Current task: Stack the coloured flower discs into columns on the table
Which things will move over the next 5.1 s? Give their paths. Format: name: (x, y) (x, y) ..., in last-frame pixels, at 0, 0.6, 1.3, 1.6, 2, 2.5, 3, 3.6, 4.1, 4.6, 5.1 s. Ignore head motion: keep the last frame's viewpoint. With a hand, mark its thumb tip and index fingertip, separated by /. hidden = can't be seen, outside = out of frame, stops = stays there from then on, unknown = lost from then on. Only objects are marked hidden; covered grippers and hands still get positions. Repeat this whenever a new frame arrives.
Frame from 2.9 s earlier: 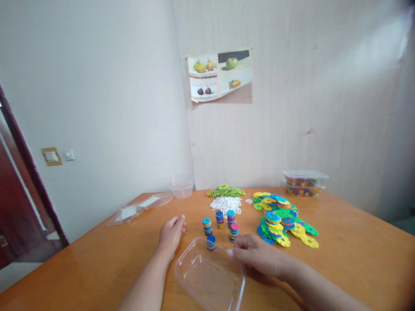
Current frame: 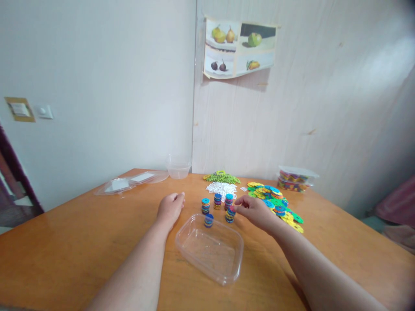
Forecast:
pink flower disc: (232, 208) (232, 209) (229, 202) (206, 231) (198, 235) stops
dark blue flower disc: hidden hidden (231, 210) (231, 210) (231, 210) (231, 210) (231, 210) (231, 209) (228, 202) (199, 247) (190, 245)
right hand: (235, 208)/(236, 209) (234, 211)/(236, 210) (231, 206)/(231, 206) (212, 233)/(210, 231) (203, 238)/(205, 236) (206, 239)/(199, 239) (236, 202)/(236, 204) (235, 212)/(235, 210) (231, 208)/(230, 204) (208, 249)/(201, 245) (204, 245)/(196, 247)

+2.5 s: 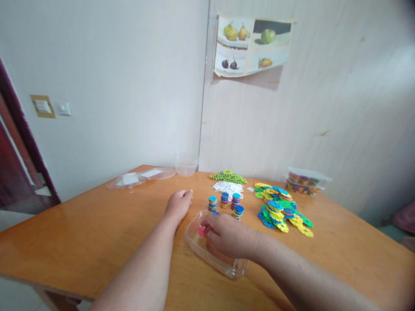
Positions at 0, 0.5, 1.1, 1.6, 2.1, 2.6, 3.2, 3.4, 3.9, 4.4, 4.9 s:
dark blue flower disc: (239, 208) (239, 208) (239, 208) (236, 201) (207, 243) (198, 240) stops
light blue flower disc: hidden hidden hidden hidden (240, 209) (240, 209) (240, 209) (239, 208) (239, 207) (236, 202) (202, 240)
right hand: (214, 235)/(206, 235) (244, 202)/(243, 204) (242, 211)/(242, 210) (238, 207)/(237, 203) (216, 245)/(208, 241) (212, 242)/(203, 243) (214, 236)/(203, 238) (230, 206)/(224, 206) (241, 212)/(241, 208) (239, 208)/(237, 205) (211, 244)/(208, 244)

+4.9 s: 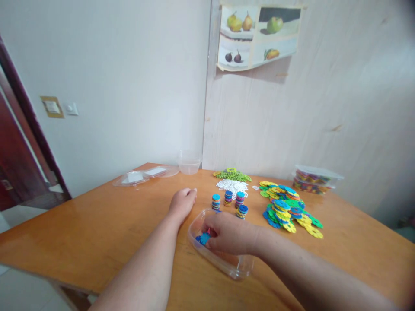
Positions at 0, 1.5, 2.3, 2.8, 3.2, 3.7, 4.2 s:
dark blue flower disc: (243, 208) (243, 207) (207, 235) (199, 241) stops
right hand: (214, 244)/(210, 243) (246, 212)/(245, 207) (219, 239)/(213, 235) (210, 239)/(201, 239) (220, 222)/(212, 219) (246, 209)/(246, 206) (246, 212)/(245, 210)

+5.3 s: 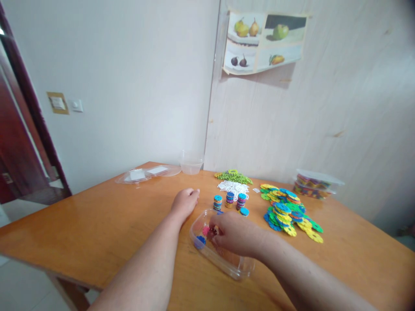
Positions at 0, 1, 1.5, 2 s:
right hand: (216, 235)/(216, 235) (222, 238)/(217, 242) (228, 217)/(223, 222) (247, 214)/(247, 210)

